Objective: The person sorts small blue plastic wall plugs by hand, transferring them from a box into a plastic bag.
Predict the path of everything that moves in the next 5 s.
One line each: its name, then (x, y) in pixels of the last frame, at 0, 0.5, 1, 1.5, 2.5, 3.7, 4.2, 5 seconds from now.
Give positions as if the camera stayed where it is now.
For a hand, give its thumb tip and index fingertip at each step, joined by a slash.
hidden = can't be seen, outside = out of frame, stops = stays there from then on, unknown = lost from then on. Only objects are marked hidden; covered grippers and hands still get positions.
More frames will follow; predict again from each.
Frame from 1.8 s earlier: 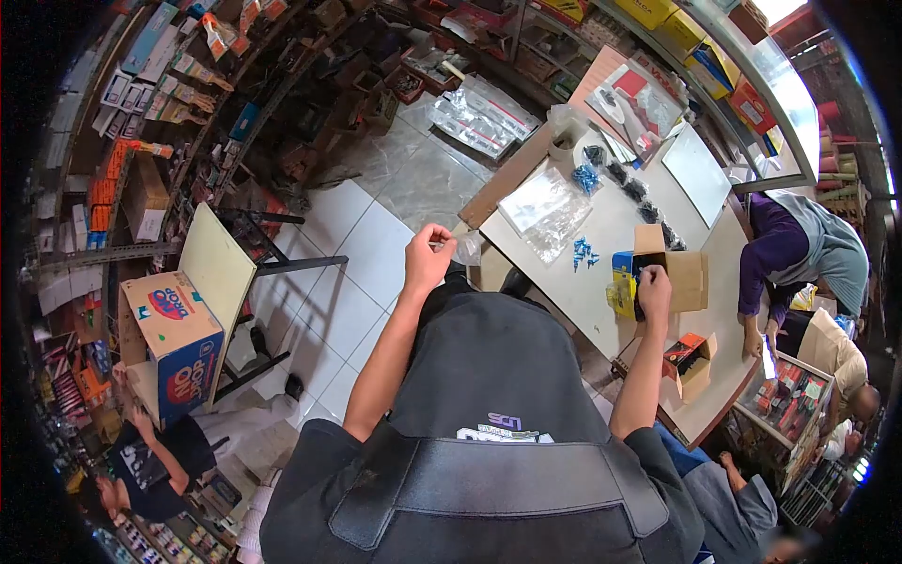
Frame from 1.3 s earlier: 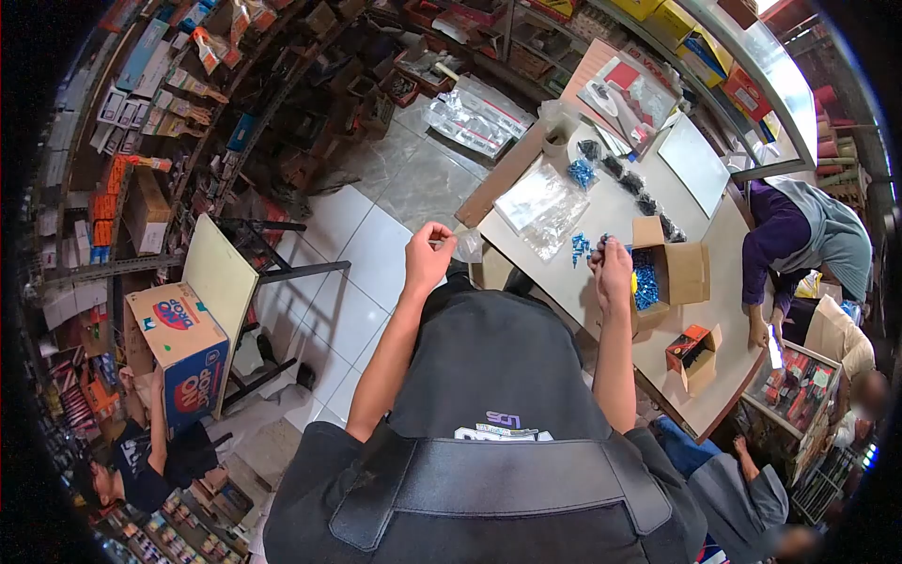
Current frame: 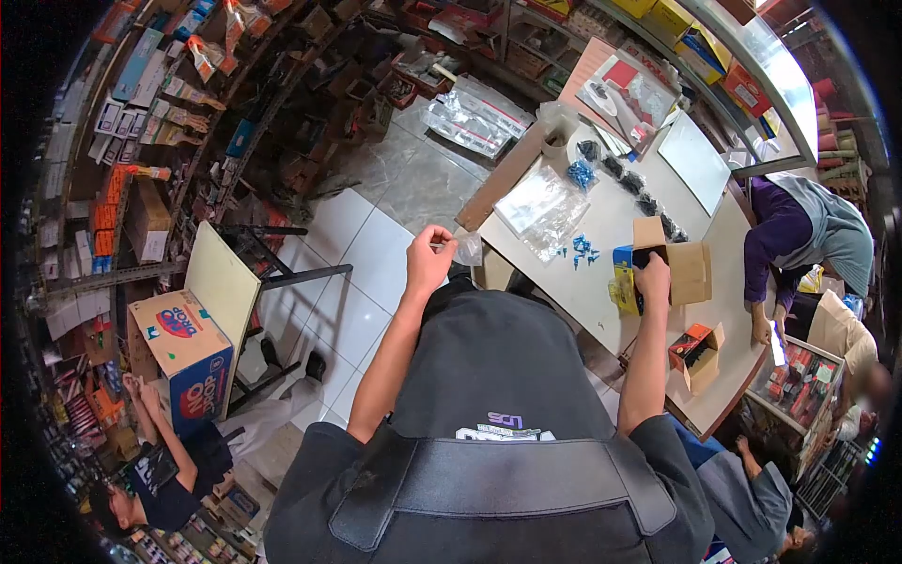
pinch of blue wall plugs: hidden (650, 265) (643, 271) (647, 274) (586, 258) hidden hidden hidden
right hand: (634, 268)/(649, 257) (647, 263)/(650, 264) (637, 268)/(649, 262) (639, 269)/(643, 269) (580, 254)/(582, 249) (630, 273)/(644, 259) (634, 265)/(645, 264) (659, 255)/(650, 249)

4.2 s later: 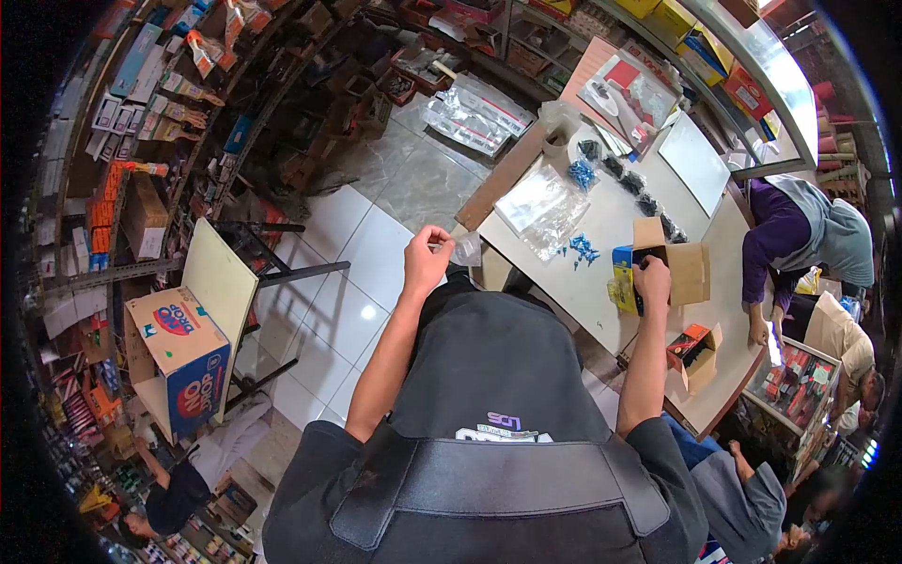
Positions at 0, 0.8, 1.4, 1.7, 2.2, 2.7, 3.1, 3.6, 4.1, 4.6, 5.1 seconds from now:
pinch of blue wall plugs: (641, 264) (646, 263) (593, 266) hidden hidden hidden hidden hidden hidden hidden hidden
pinch of blue wall plugs: hidden hidden hidden hidden hidden (641, 270) (641, 269) (651, 274) (610, 265) (582, 256) hidden
right hand: (634, 265)/(645, 264) (659, 256)/(650, 249) (598, 270)/(593, 258) (617, 259)/(613, 245) (632, 274)/(648, 259) (632, 274)/(641, 266) (636, 271)/(640, 269) (649, 270)/(646, 267) (612, 258)/(610, 250) (580, 259)/(582, 251) (634, 271)/(649, 256)

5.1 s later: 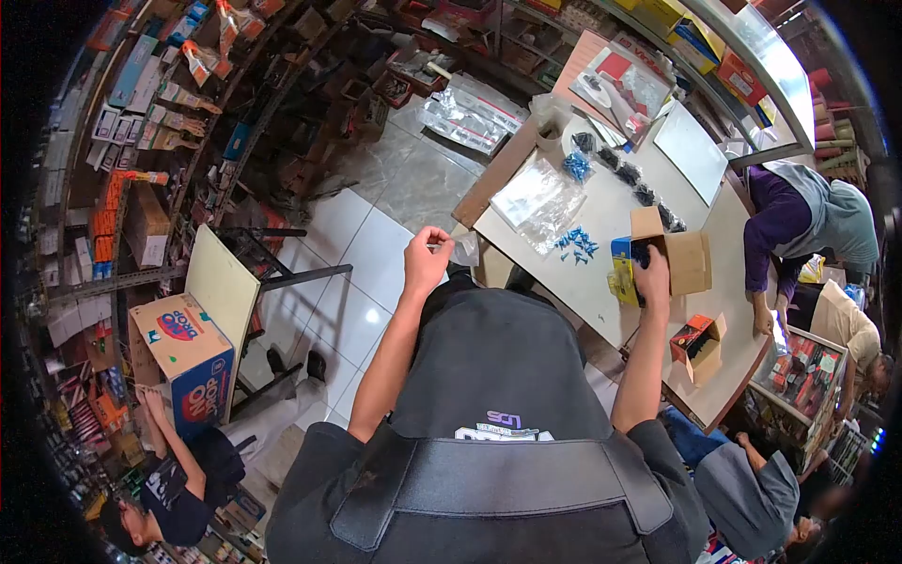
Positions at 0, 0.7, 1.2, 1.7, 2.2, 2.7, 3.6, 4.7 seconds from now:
pinch of blue wall plugs: hidden (642, 260) (641, 263) (653, 263) (605, 249) (584, 248) hidden hidden
right hand: (634, 262)/(648, 246) (635, 262)/(640, 261) (637, 263)/(642, 265) (652, 258)/(655, 257) (604, 250)/(602, 245) (580, 247)/(583, 242) (636, 259)/(646, 245) (576, 251)/(582, 245)

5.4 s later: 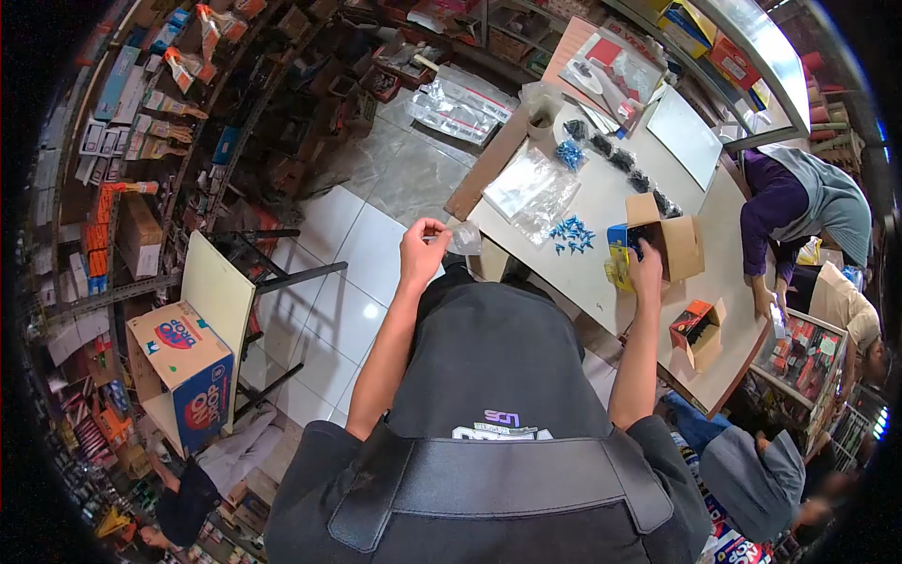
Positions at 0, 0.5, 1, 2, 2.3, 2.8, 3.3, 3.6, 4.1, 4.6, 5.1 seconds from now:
pinch of blue wall plugs: hidden (638, 251) (650, 250) (586, 241) (583, 235) hidden hidden hidden hidden hidden hidden
pinch of blue wall plugs: hidden hidden hidden hidden hidden hidden (638, 244) (647, 250) (596, 242) hidden hidden
right hand: (635, 246)/(644, 237) (633, 252)/(637, 246) (652, 243)/(650, 241) (582, 239)/(584, 237) (579, 233)/(581, 229) (627, 252)/(637, 240) (631, 244)/(635, 243) (645, 245)/(649, 242) (595, 240)/(595, 237) (617, 226)/(615, 219) (627, 246)/(639, 236)

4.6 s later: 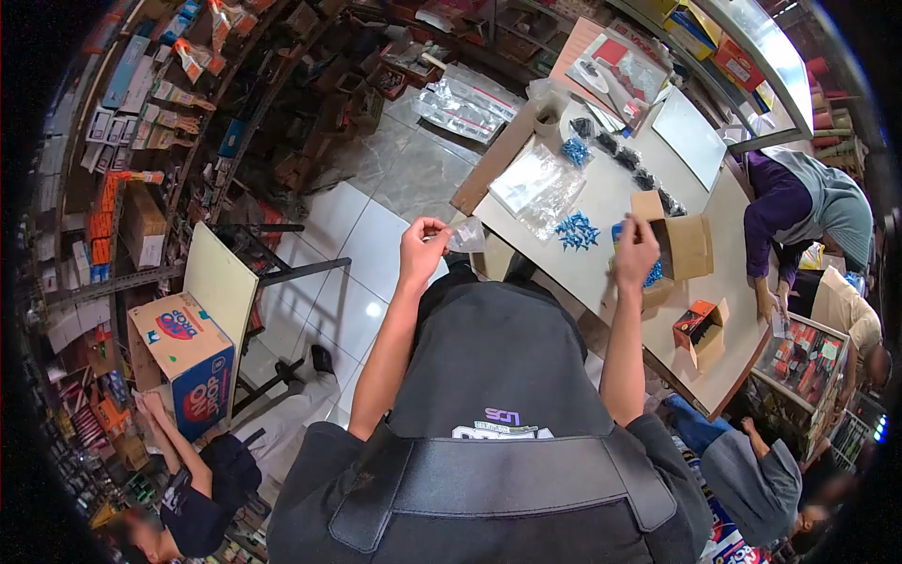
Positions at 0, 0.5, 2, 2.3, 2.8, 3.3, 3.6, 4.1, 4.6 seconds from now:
small clear plastic bag: (468, 234) (469, 237) (483, 230) stops
pinch of blue wall plugs: hidden hidden (643, 251) (642, 249) (653, 252) (649, 257) (648, 255) (594, 240) hidden
left hand: (450, 230)/(445, 228) (451, 232)/(447, 229) (466, 224)/(461, 220) stops
right hand: (622, 222)/(620, 216) (632, 243)/(644, 233) (645, 253)/(648, 247) (634, 249)/(642, 250) (652, 246)/(648, 244) (655, 241)/(649, 247) (656, 240)/(650, 245) (585, 238)/(589, 238) (637, 225)/(634, 220)

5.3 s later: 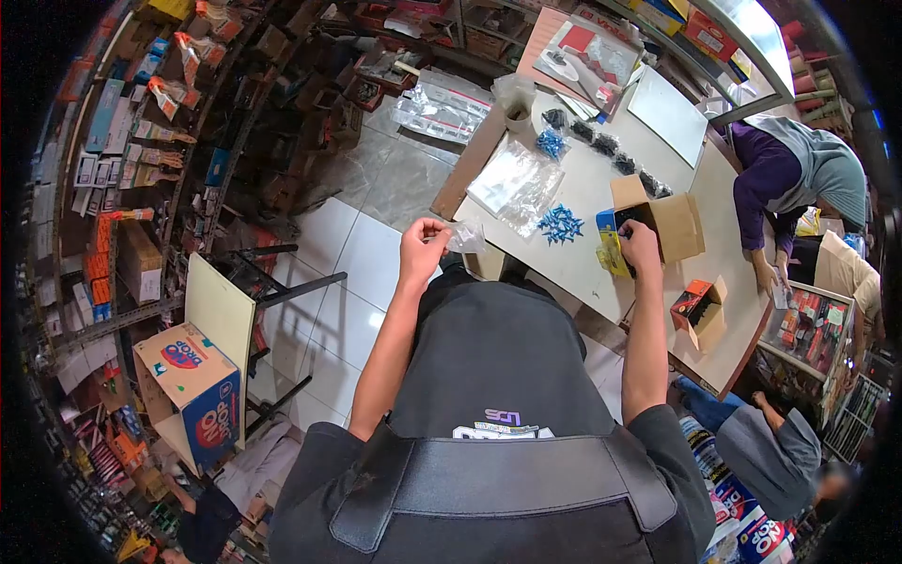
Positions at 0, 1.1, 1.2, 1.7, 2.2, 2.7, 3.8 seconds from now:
pinch of blue wall plugs: (626, 231) (603, 222) (586, 226) (574, 227) hidden hidden hidden
right hand: (618, 236)/(624, 229) (605, 221)/(603, 212) (586, 224)/(586, 217) (572, 226)/(572, 218) (635, 215)/(636, 212) (617, 235)/(624, 226) (637, 221)/(638, 217)

